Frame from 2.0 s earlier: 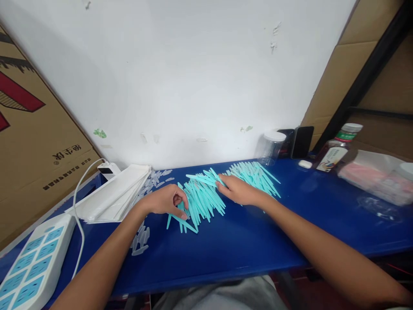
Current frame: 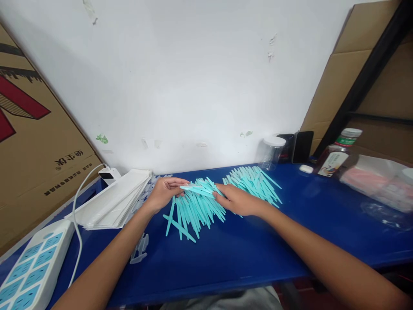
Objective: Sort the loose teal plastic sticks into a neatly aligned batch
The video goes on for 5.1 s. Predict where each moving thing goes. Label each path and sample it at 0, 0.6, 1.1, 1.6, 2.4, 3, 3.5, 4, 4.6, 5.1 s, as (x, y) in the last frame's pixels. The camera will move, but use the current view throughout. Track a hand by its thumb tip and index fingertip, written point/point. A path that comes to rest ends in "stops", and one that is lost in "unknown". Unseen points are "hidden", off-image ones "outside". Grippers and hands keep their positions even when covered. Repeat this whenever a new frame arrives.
bunch of teal plastic sticks: (204, 191) (203, 193) (202, 193) (205, 189) (203, 195) (204, 194) (206, 194) (206, 199) stops
small clear plastic cap: hidden hidden hidden hidden (181, 177) (190, 186) (190, 186) (193, 197) hidden hidden
left hand: (188, 188)/(189, 184) (190, 190)/(193, 187) (186, 186)/(189, 181) (172, 184)/(173, 181) (183, 179)/(184, 179) (191, 185)/(192, 185) (190, 186)/(191, 188) (193, 198)/(194, 198) (182, 185)/(186, 186) (167, 189)/(164, 190)
right hand: (213, 195)/(219, 201) (213, 197)/(216, 202) (212, 197)/(216, 201) (216, 194)/(223, 196) (211, 196)/(221, 207) (210, 199)/(220, 206) (211, 197)/(219, 204) (210, 206)/(223, 210) (210, 205)/(224, 209) (210, 203)/(225, 207)

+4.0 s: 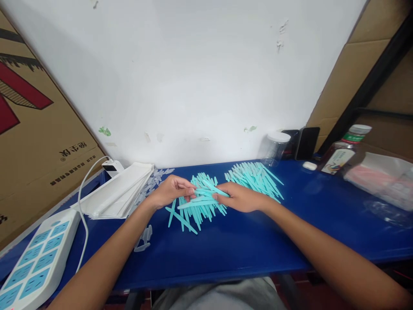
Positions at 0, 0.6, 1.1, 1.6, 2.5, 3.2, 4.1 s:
small clear plastic cap: hidden hidden hidden (174, 176) (192, 181) (195, 181) (198, 188)
left hand: (195, 191)/(197, 192) (185, 178)/(188, 180) (169, 182)/(166, 183) (174, 181)/(177, 178) (191, 179)/(189, 173) (196, 184)/(192, 178) (202, 190)/(196, 185)

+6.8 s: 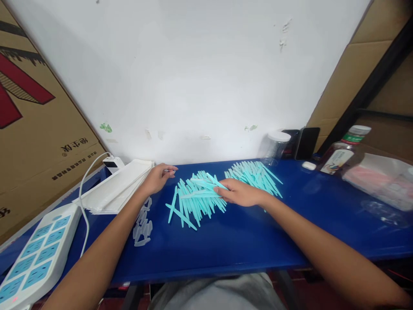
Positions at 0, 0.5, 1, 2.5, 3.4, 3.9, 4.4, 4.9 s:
small clear plastic cap: (174, 171) (188, 172) (196, 177) (199, 177) hidden hidden hidden hidden
small clear plastic cap: hidden hidden hidden hidden hidden hidden (177, 176) (184, 169)
left hand: (176, 171)/(178, 170) (190, 174)/(193, 166) (194, 176)/(196, 175) (197, 178)/(201, 176) (181, 168)/(184, 163) (175, 175)/(178, 173) (176, 177)/(178, 177) (185, 170)/(186, 169)

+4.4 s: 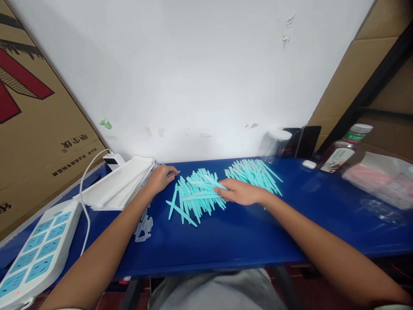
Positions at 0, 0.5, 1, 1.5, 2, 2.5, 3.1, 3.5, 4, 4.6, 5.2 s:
small clear plastic cap: (177, 173) (184, 167) (190, 170) (196, 174) (198, 176) (199, 174) (199, 176) hidden hidden hidden hidden
left hand: (176, 174)/(178, 174) (185, 167)/(187, 166) (192, 169)/(193, 170) (198, 172)/(197, 175) (198, 173)/(196, 173) (198, 175)/(198, 171) (198, 176)/(198, 178) (202, 180)/(200, 183) (205, 185)/(200, 189) (173, 174)/(171, 172) (180, 177)/(177, 178)
right hand: (213, 192)/(228, 199) (214, 192)/(228, 199) (213, 193)/(227, 200) (213, 192)/(230, 195) (213, 189)/(229, 193) (213, 184)/(229, 189) (213, 187)/(229, 190) (211, 189)/(230, 191) (211, 193)/(230, 193) (213, 184)/(231, 187) (213, 184)/(231, 187)

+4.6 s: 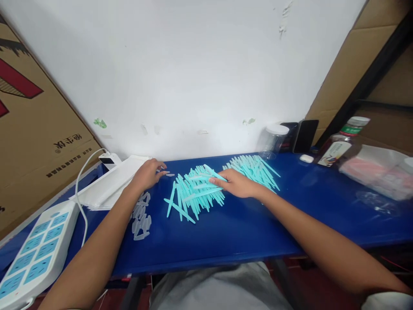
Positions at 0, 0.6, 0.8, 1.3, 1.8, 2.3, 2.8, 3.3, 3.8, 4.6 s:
bunch of teal plastic sticks: (205, 178) (206, 178) (206, 178) (206, 181) (206, 183) (206, 183) (206, 184) (208, 187) (208, 191) (205, 184)
teal plastic stick: hidden hidden hidden hidden hidden hidden hidden (199, 210) (201, 219) (199, 203)
small clear plastic cap: (170, 175) (177, 174) (179, 175) (197, 175) (198, 176) (197, 176) (198, 177) hidden hidden hidden
left hand: (171, 171)/(170, 170) (179, 174)/(176, 176) (181, 175)/(178, 177) (196, 174)/(198, 173) (198, 176)/(198, 176) (197, 175)/(197, 178) (198, 176)/(197, 180) (204, 184)/(201, 189) (205, 193)/(200, 200) (201, 184)/(200, 192)
right hand: (210, 181)/(229, 183) (211, 181)/(229, 183) (210, 180)/(229, 183) (210, 185)/(227, 188) (210, 187)/(227, 190) (210, 186)/(228, 190) (210, 187)/(228, 190) (208, 194)/(227, 195) (208, 202)/(226, 200) (209, 189)/(226, 192)

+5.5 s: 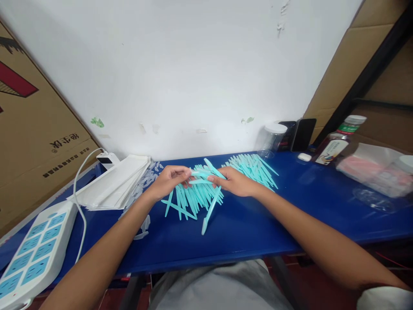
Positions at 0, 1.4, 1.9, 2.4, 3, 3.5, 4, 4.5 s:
bunch of teal plastic sticks: (205, 176) (200, 184) (188, 179) (187, 181) (193, 176) (194, 178) (195, 176) (201, 181)
teal plastic stick: hidden hidden (217, 165) (231, 180) hidden hidden (234, 183) hidden
teal plastic stick: hidden hidden hidden hidden (212, 182) (226, 186) (227, 184) (230, 189)
left hand: (192, 172)/(195, 178) (202, 173)/(212, 187) (187, 162)/(194, 173) (193, 167)/(197, 179) (202, 173)/(204, 189) (202, 173)/(205, 190) (203, 175)/(208, 186) (210, 182)/(215, 195)
right hand: (208, 179)/(216, 189) (202, 186)/(205, 209) (212, 165)/(214, 184) (221, 179)/(230, 177) (207, 176)/(206, 178) (210, 175)/(210, 173) (222, 171)/(223, 169) (213, 167)/(210, 169)

